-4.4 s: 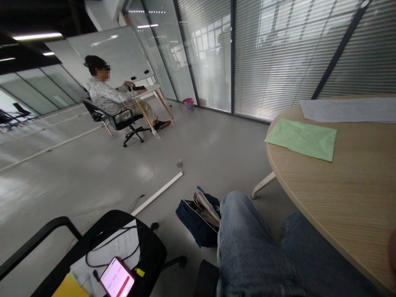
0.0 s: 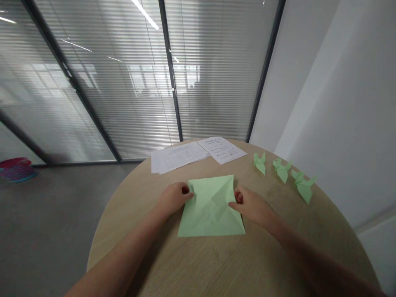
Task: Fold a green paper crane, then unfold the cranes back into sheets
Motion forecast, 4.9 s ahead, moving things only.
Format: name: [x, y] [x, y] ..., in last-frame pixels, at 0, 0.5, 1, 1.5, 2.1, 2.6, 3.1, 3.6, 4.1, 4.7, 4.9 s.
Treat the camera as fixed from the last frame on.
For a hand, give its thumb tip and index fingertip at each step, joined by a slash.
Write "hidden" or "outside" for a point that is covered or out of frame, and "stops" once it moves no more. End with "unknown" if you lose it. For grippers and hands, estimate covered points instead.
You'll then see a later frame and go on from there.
green square paper sheet: [212, 206] [214, 190] [217, 189] [218, 204] [218, 205] [223, 204] [221, 206] [213, 206] [216, 220] [221, 230] [221, 231]
left hand: [192, 195]/[187, 196] [191, 178]/[186, 180] [197, 186]/[200, 187] [197, 192]/[201, 189] [212, 213]/[212, 195] [211, 215]/[211, 189] [214, 205]/[210, 184] [209, 189]/[207, 200] [210, 190]/[212, 196] [215, 195]/[216, 202] [215, 195]/[216, 203]
right hand: [230, 203]/[236, 201] [232, 187]/[229, 187] [235, 187]/[230, 185] [243, 198]/[231, 200] [226, 210]/[219, 195] [235, 201]/[235, 185] [233, 193]/[234, 191] [228, 190]/[227, 188] [225, 196]/[224, 203] [229, 194]/[231, 207] [229, 193]/[231, 206]

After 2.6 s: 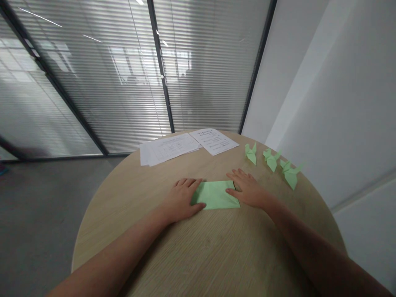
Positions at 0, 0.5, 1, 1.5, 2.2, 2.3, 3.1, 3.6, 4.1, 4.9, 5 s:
green square paper sheet: [214, 195] [213, 196] [204, 196] [207, 209] [212, 218] [213, 218] [214, 221] [214, 224] [223, 221] stops
left hand: [203, 206]/[203, 180] [205, 196]/[202, 175] [200, 180]/[198, 191] [201, 180]/[203, 187] [206, 185]/[207, 193] [206, 186]/[207, 193] [209, 187]/[209, 195] [210, 185]/[211, 194] [218, 207]/[223, 196] [216, 207]/[211, 206] [215, 207]/[210, 205]
right hand: [226, 191]/[226, 176] [224, 183]/[226, 181] [219, 180]/[218, 178] [216, 186]/[215, 193] [220, 183]/[222, 196] [220, 183]/[222, 195] [223, 180]/[221, 191] [222, 179]/[222, 186] [224, 181]/[223, 185] [224, 186]/[224, 188] [224, 186]/[224, 188]

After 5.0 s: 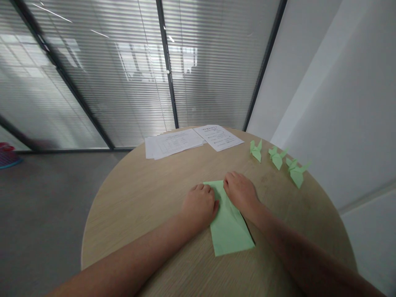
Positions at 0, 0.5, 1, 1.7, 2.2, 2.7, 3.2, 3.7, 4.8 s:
green square paper sheet: [226, 217] [224, 216] [223, 215] [222, 215] [223, 216] [224, 215] [224, 216] [223, 217] [216, 211]
left hand: [218, 201]/[213, 199] [217, 202]/[208, 185] [215, 202]/[211, 187] [215, 202]/[214, 192] [215, 202]/[211, 193] [218, 204]/[211, 192] [218, 206]/[212, 193] [217, 206]/[213, 194] [231, 251]/[223, 255]
right hand: [227, 181]/[227, 183] [227, 180]/[228, 183] [228, 180]/[227, 182] [228, 180]/[228, 182] [229, 180]/[229, 182] [228, 177]/[219, 174] [220, 188]/[211, 186] [216, 188]/[206, 184] [222, 184]/[216, 179]

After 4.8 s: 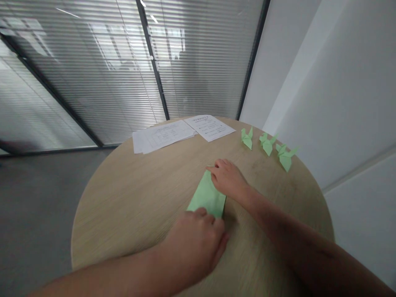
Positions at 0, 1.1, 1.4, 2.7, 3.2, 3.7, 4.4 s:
green square paper sheet: [207, 200] [207, 185] [205, 169] [201, 155] [199, 154] [199, 176] [197, 184]
left hand: [221, 236]/[214, 240] [192, 179]/[194, 167] [186, 164]/[185, 157] [187, 165]/[186, 165] [186, 164]/[185, 164] [189, 166]/[190, 155] [210, 191]/[217, 186]
right hand: [213, 174]/[207, 170] [219, 189]/[207, 171] [222, 165]/[223, 149] [220, 167]/[223, 169] [220, 165]/[224, 170] [220, 177]/[226, 180] [226, 184]/[232, 185]

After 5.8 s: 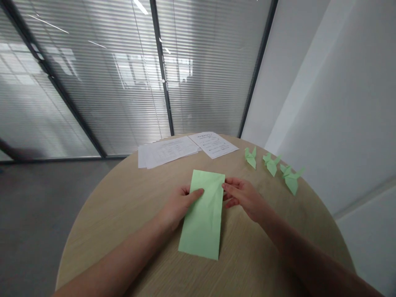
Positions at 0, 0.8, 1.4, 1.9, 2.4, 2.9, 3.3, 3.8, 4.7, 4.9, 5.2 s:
green square paper sheet: [204, 213] [204, 218] [208, 221] [211, 225] [218, 238] [219, 236] [220, 236] [221, 234] stops
left hand: [206, 191]/[205, 199] [206, 189]/[205, 195] [209, 191]/[208, 195] [200, 187]/[200, 183] [219, 215]/[225, 212] [218, 218]/[217, 212] [220, 219]/[221, 204] [222, 224]/[220, 203] [222, 226]/[220, 205] [221, 222]/[221, 206] [218, 224]/[219, 207]
right hand: [221, 184]/[219, 185] [219, 185]/[217, 189] [219, 186]/[218, 192] [220, 189]/[219, 194] [222, 196]/[223, 202] [222, 195]/[224, 200] [223, 194]/[225, 199] [223, 194]/[224, 198] [222, 196]/[220, 198] [224, 200]/[219, 200] [225, 204]/[217, 198]

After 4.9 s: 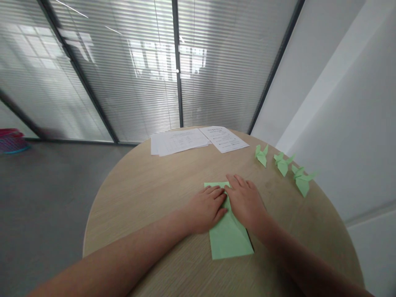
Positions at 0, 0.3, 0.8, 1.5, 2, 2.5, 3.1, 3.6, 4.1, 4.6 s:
green square paper sheet: [227, 221] [227, 221] [226, 221] [224, 216] [223, 212] [216, 213] [215, 202] [210, 209] stops
left hand: [228, 211]/[228, 198] [224, 213]/[225, 198] [220, 210]/[210, 206] [215, 199]/[209, 181] [217, 202]/[211, 182] [214, 202]/[218, 184] [213, 189]/[207, 198] [212, 192]/[216, 192] [215, 193]/[216, 192] [213, 190]/[216, 188]
right hand: [230, 192]/[225, 191] [232, 195]/[224, 189] [234, 196]/[224, 189] [235, 196]/[225, 188] [243, 183]/[238, 173] [235, 189]/[234, 185] [236, 187]/[236, 178] [236, 200]/[228, 195] [236, 208]/[226, 196] [235, 196]/[238, 201]

